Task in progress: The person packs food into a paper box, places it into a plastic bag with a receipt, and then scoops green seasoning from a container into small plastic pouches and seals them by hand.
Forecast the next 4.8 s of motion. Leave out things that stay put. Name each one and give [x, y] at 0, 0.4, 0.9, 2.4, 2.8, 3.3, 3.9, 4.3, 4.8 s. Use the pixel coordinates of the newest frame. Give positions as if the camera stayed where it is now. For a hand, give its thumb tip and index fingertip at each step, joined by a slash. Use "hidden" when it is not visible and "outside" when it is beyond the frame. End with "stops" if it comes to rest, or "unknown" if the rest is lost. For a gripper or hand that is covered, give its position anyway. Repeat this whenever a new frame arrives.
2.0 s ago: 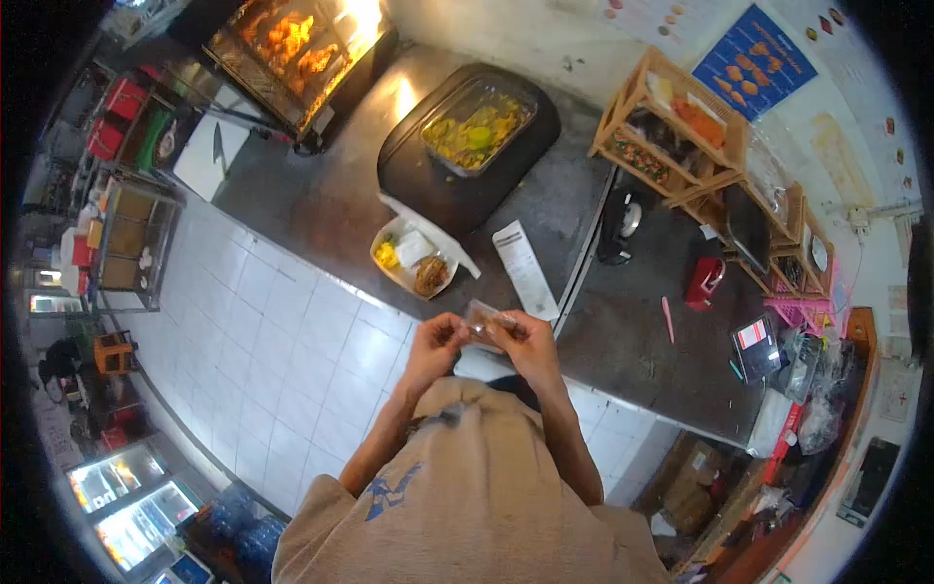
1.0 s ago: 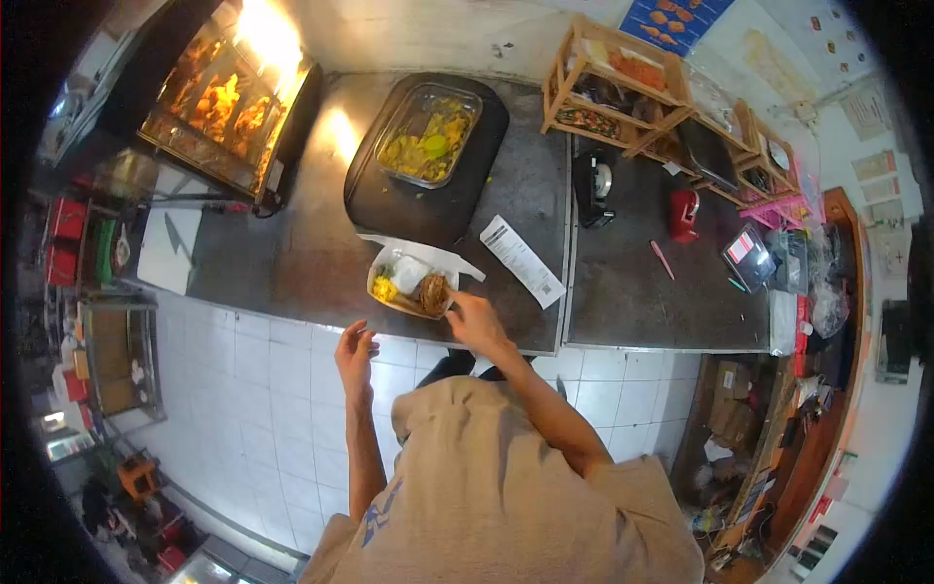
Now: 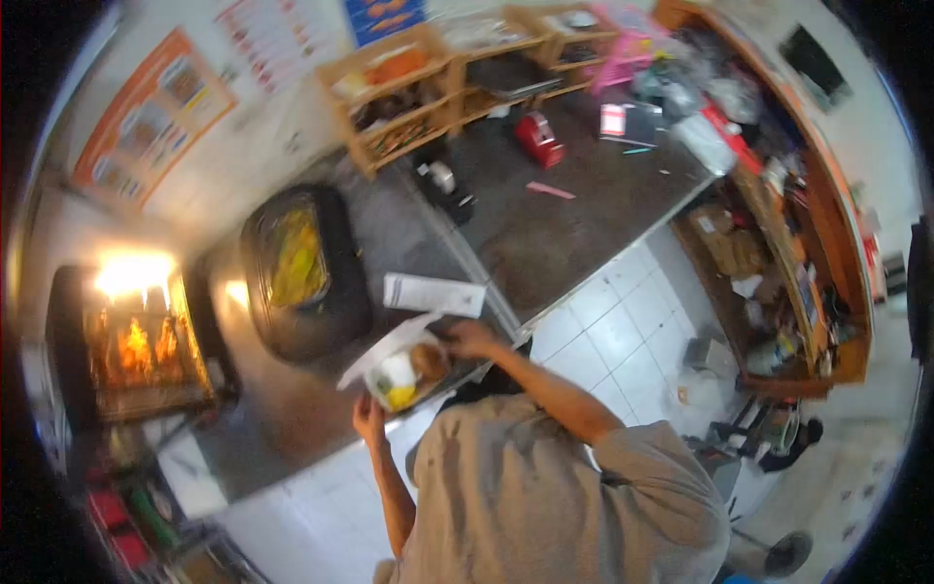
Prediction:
pink pen: [550, 190] [550, 190] [544, 189] [434, 286] [483, 256] [502, 251] stops
left hand: [375, 399]/[365, 394] [367, 369]/[359, 363] [482, 317]/[456, 298] [484, 332]/[463, 312] [489, 358]/[464, 326] [352, 396]/[351, 387] [377, 389]/[372, 385] [373, 396]/[369, 391] [380, 398]/[372, 388]
right hand: [440, 348]/[450, 337] [462, 292]/[464, 278] [554, 195]/[555, 184] [429, 289]/[429, 288] [482, 252]/[487, 241] [436, 328]/[429, 324] [444, 357]/[438, 343] [450, 354]/[437, 338] [448, 359]/[439, 347]

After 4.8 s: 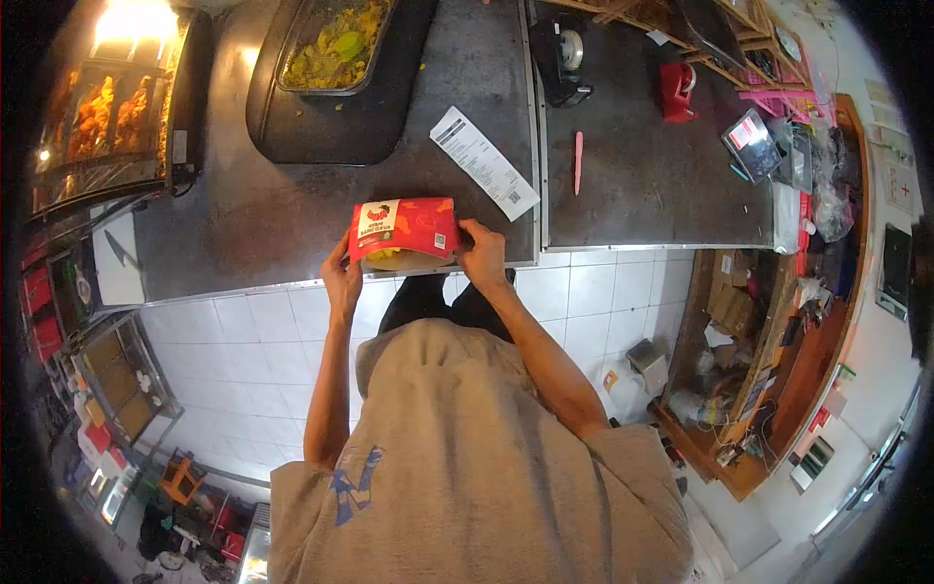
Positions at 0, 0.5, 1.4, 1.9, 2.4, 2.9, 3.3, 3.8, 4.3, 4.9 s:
red paper food box: [404, 234] [406, 235] [403, 237] [404, 236] [406, 234] [405, 233] [416, 220] [421, 210] [421, 210] [419, 199]
strip of clear tape: hidden hidden hidden hidden hidden hidden hidden hidden [585, 103] [472, 195]
left hand: [358, 248]/[354, 230] [359, 238]/[366, 237] [360, 243]/[362, 232] [366, 238]/[359, 226] [384, 272]/[380, 202] [377, 269]/[391, 237] [412, 259]/[418, 230] [419, 246]/[423, 220] [421, 246]/[422, 222] [430, 234]/[426, 207]
right hand: [461, 243]/[459, 224] [438, 224]/[453, 236] [441, 232]/[451, 235] [442, 241]/[454, 222] [433, 265]/[411, 215] [436, 264]/[418, 242] [478, 223]/[475, 211] [582, 58]/[578, 72] [582, 103]/[586, 114] [475, 192]/[482, 203]

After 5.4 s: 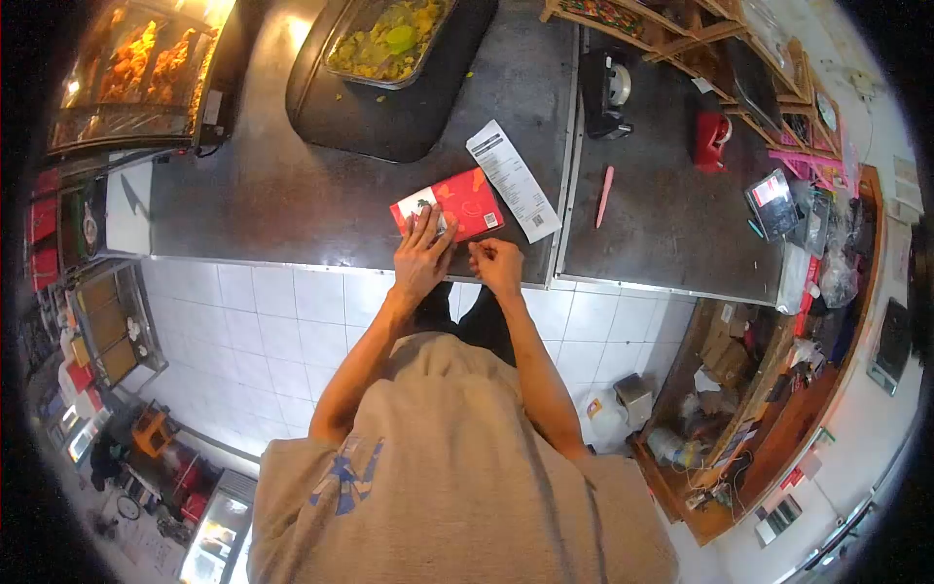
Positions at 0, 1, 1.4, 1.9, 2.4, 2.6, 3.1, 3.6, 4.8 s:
red paper food box: [448, 209] [519, 253] [717, 269] [718, 241] stops
white paper receipt: [512, 180] [632, 234] [703, 239] [704, 262] stops
left hand: [453, 246]/[457, 221] [536, 271]/[519, 239] [708, 297]/[727, 261] [714, 274]/[721, 235] [700, 287]/[701, 259] [717, 298]/[714, 281] [772, 314]/[776, 294] [800, 314]/[807, 297] [798, 291]/[805, 282]
right hand: [468, 243]/[470, 249] [657, 256]/[647, 261] [712, 264]/[704, 268] [750, 219]/[768, 206] [765, 237]/[777, 224] [790, 278]/[797, 269] [790, 287]/[791, 283] [793, 288]/[794, 285] [819, 295]/[818, 295]

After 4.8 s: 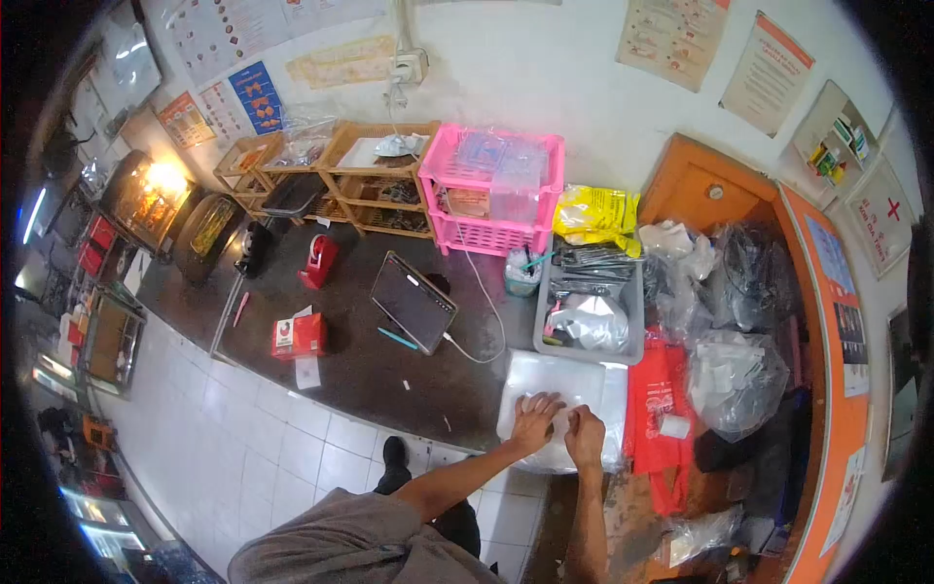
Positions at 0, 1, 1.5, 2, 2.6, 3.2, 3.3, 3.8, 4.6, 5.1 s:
clear plastic carrier bag: [562, 413] [464, 403] [472, 429] [411, 423] [422, 423] [420, 429] [414, 436] [363, 416] [308, 393] [282, 414]
left hand: [553, 426]/[562, 406] [313, 359]/[341, 350] [381, 399]/[379, 395] [407, 434]/[408, 425] [347, 379]/[349, 380] [377, 419]/[370, 414] [360, 420]/[358, 412] [303, 411]/[305, 394] [245, 405]/[245, 396] [241, 410]/[239, 406]
right hand: [571, 414]/[573, 415] [641, 408]/[618, 435] [580, 423]/[570, 437] [424, 442]/[428, 445] [505, 446]/[504, 442] [444, 434]/[448, 411] [459, 431]/[460, 410] [348, 422]/[345, 407] [304, 373]/[323, 362] [235, 362]/[236, 346]

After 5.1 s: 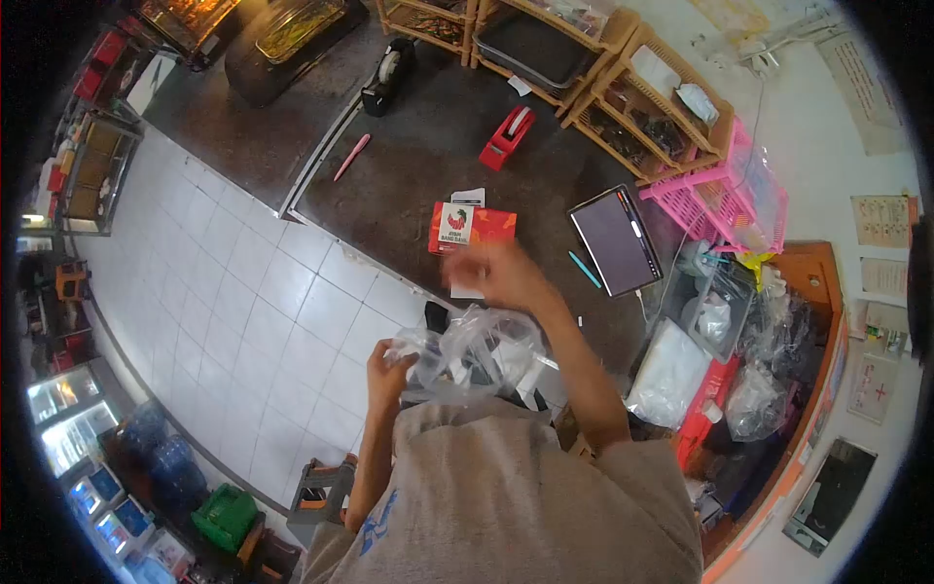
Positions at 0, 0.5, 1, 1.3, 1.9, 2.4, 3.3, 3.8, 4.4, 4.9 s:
red paper food box: [471, 229] [528, 255] [664, 384] [531, 333] [550, 319] [529, 296] [544, 294] [573, 308] [541, 309] [555, 307]
clear plastic carrier bag: [470, 355] [436, 354] [590, 323] [577, 315] [553, 325] [537, 306] [547, 297] [587, 316] [562, 325] [570, 321]
left hand: [413, 354]/[405, 346] [420, 339]/[421, 335] [567, 312]/[560, 301] [519, 294]/[530, 294] [515, 315]/[525, 292] [485, 308]/[483, 285] [508, 278]/[504, 275] [567, 287]/[562, 289] [550, 319]/[546, 323] [567, 298]/[559, 298]
right hand: [459, 307]/[449, 272] [533, 294]/[556, 237] [663, 424]/[705, 364] [538, 363]/[551, 316] [537, 340]/[545, 299] [522, 310]/[517, 275] [575, 317]/[578, 299] [607, 338]/[610, 317] [537, 327]/[543, 290] [542, 333]/[556, 291]

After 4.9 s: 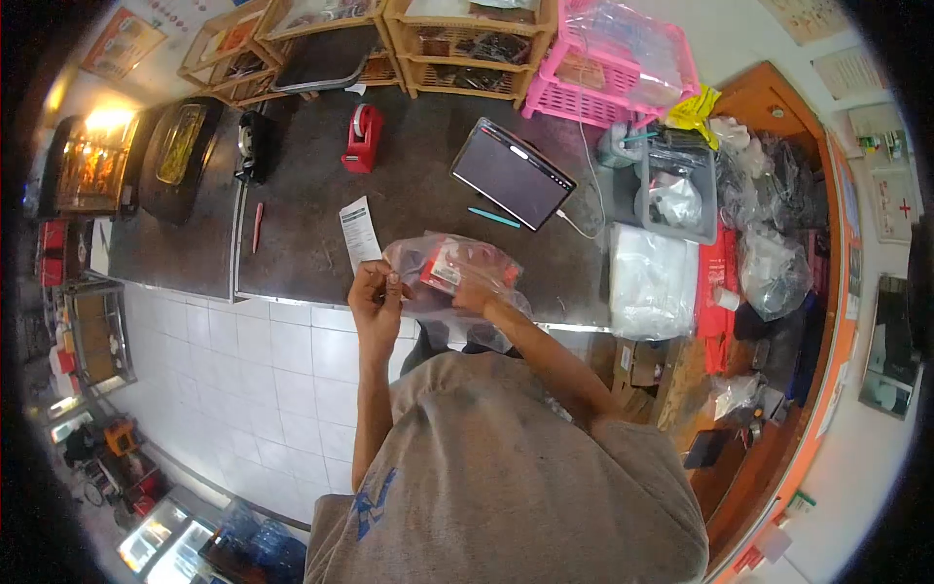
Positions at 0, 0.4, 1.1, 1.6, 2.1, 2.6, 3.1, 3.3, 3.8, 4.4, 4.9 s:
clear plastic carrier bag: [455, 283] [445, 274] [454, 271] [517, 266] [522, 262] [527, 265] [495, 274] [489, 269] [492, 270] [471, 256] [470, 245]
thin clear plastic glove: hidden hidden hidden hidden [675, 198] [717, 200] [588, 216] [437, 270] hidden hidden hidden
left hand: [398, 271]/[394, 275] [384, 268]/[379, 274] [389, 267]/[382, 268] [425, 275]/[418, 277] [429, 294]/[424, 298] [447, 286]/[437, 285] [427, 281]/[416, 269] [433, 276]/[423, 262] [384, 296]/[379, 280] [466, 260]/[462, 242] [486, 291]/[477, 258]
right hand: [459, 301]/[455, 255] [442, 284]/[433, 250] [466, 300]/[463, 291] [645, 209]/[646, 198] [695, 203]/[699, 204] [736, 204]/[741, 201] [584, 255]/[592, 245] [417, 285]/[416, 275] [574, 292]/[562, 272] [489, 278]/[496, 246] [478, 282]/[483, 253]

